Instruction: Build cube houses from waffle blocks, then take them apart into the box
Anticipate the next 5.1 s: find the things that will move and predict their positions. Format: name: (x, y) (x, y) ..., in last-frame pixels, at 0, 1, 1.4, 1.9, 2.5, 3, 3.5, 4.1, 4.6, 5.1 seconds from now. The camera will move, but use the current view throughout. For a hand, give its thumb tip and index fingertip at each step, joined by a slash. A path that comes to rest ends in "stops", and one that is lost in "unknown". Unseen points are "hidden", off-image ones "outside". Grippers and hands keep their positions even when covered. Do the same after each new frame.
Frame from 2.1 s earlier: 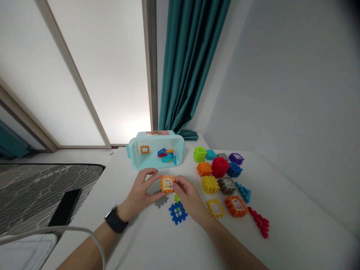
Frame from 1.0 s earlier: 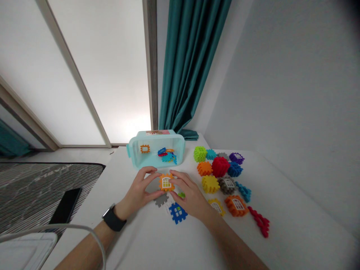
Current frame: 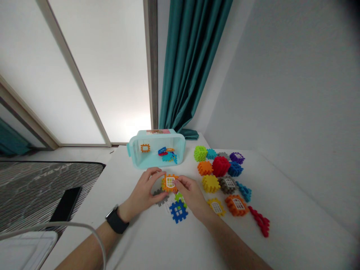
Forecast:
orange waffle block with white window: (170, 183) (166, 181) (167, 181) (174, 183) (169, 185) (178, 189) (222, 199) (239, 203) stops
left hand: (166, 192)/(167, 175) (162, 189)/(164, 172) (164, 190)/(165, 175) (166, 192)/(167, 174) (168, 194)/(166, 178) (176, 199)/(174, 183) (221, 211)/(217, 192) (236, 213)/(234, 196) (233, 210)/(233, 198) (232, 209)/(233, 200)
right hand: (173, 180)/(174, 188) (178, 188)/(167, 181) (176, 188)/(168, 182) (174, 181)/(179, 189) (174, 184)/(172, 179) (188, 203)/(182, 190) (232, 212)/(228, 202) (250, 214)/(246, 204) (249, 214)/(244, 204) (248, 215)/(243, 205)

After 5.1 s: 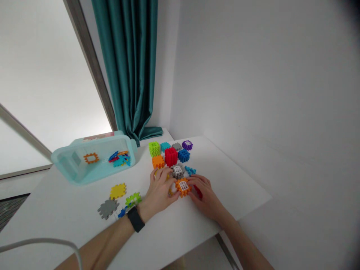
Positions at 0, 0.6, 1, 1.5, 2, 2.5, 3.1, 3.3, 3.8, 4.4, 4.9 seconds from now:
solid gray waffle block: (108, 208) (108, 208) (107, 209) (106, 210) (101, 200) (99, 197) (104, 201) (105, 201) (106, 196) (104, 197) (108, 193)
blue four-pane waffle block: (123, 213) (123, 213) (123, 213) (123, 213) (105, 216) stops
left hand: (178, 193)/(178, 185) (173, 191)/(173, 183) (132, 186)/(135, 184) (100, 202)/(102, 194) (101, 211)/(105, 191) (95, 210)/(98, 192) (96, 212)/(99, 200) (99, 213)/(102, 202) (98, 208)/(97, 191) (97, 207)/(96, 190) (99, 205)/(99, 189)
right hand: (191, 193)/(186, 186) (189, 198)/(180, 188) (157, 197)/(147, 187) (116, 213)/(109, 207) (111, 207)/(105, 198) (116, 204)/(107, 194) (115, 204)/(110, 195) (115, 205)/(109, 196) (117, 200)/(112, 190) (114, 201)/(108, 192) (118, 197)/(113, 188)

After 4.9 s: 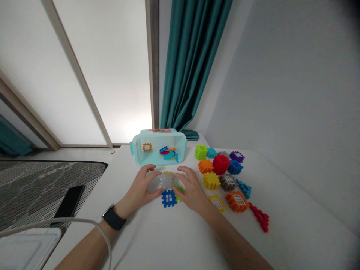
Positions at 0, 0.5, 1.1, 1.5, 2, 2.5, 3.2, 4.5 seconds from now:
right hand: (175, 187)/(172, 177) (175, 186)/(173, 176) (176, 180)/(176, 183) (178, 182)/(177, 186) (176, 187)/(172, 173) (176, 186)/(172, 173) (176, 186)/(171, 182) (176, 182)/(175, 185)

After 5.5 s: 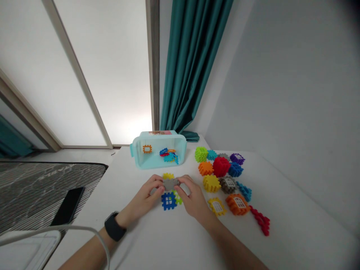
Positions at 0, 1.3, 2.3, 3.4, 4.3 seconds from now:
solid gray waffle block: (170, 184) (230, 187) (231, 153) (225, 156) (224, 156)
left hand: (164, 188)/(166, 194) (226, 180)/(221, 186) (214, 159)/(217, 161) (213, 158)/(215, 159) (215, 160)/(218, 162)
right hand: (176, 187)/(173, 185) (235, 198)/(228, 190) (237, 158)/(236, 155) (228, 162)/(226, 156) (227, 162)/(224, 157)

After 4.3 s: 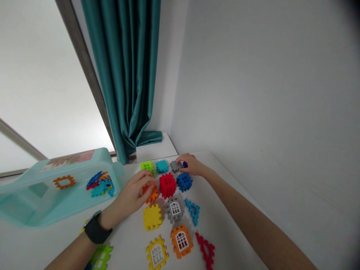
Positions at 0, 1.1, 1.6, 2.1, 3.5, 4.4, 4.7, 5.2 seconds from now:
blue four-pane waffle block: (87, 269) (87, 269) (87, 269) (87, 269) (95, 256) (98, 239) (90, 231) (97, 232)
lime green four-pane waffle block: (101, 257) (101, 257) (101, 257) (101, 257) (101, 257) (81, 266) outside outside
left hand: (152, 186)/(157, 186) (151, 186)/(156, 187) (151, 187)/(156, 186) (150, 192)/(155, 191) (78, 267)/(88, 237) outside/(82, 250) (67, 265)/(64, 249) outside/(75, 246)
right hand: (180, 171)/(177, 165) (181, 172)/(177, 164) (183, 170)/(178, 161) (189, 170)/(183, 164) (102, 247)/(99, 235) (104, 247)/(96, 239) (99, 243)/(93, 241) (86, 249)/(88, 255)

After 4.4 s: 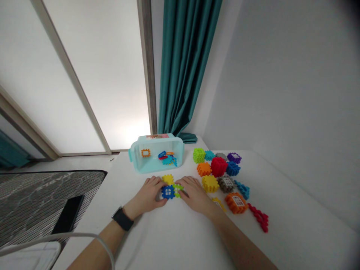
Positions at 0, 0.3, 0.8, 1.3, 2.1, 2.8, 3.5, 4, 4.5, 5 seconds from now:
blue four-pane waffle block: (168, 192) (168, 183) (173, 183) (174, 187) (170, 181) (172, 181) (171, 182) (175, 187) (174, 186) (172, 185)
left hand: (165, 200)/(168, 189) (166, 191)/(165, 181) (173, 196)/(171, 180) (172, 195)/(170, 181) (167, 189)/(166, 176) (163, 188)/(166, 176) (164, 189)/(167, 179) (168, 184)/(168, 191) (168, 184)/(167, 188) (166, 182)/(166, 186)
right hand: (180, 191)/(175, 186) (180, 186)/(176, 184) (179, 182)/(179, 187) (179, 184)/(177, 180) (178, 190)/(175, 175) (180, 188)/(176, 177) (179, 189)/(175, 181) (178, 182)/(176, 186) (178, 182)/(180, 190) (178, 181)/(178, 189)

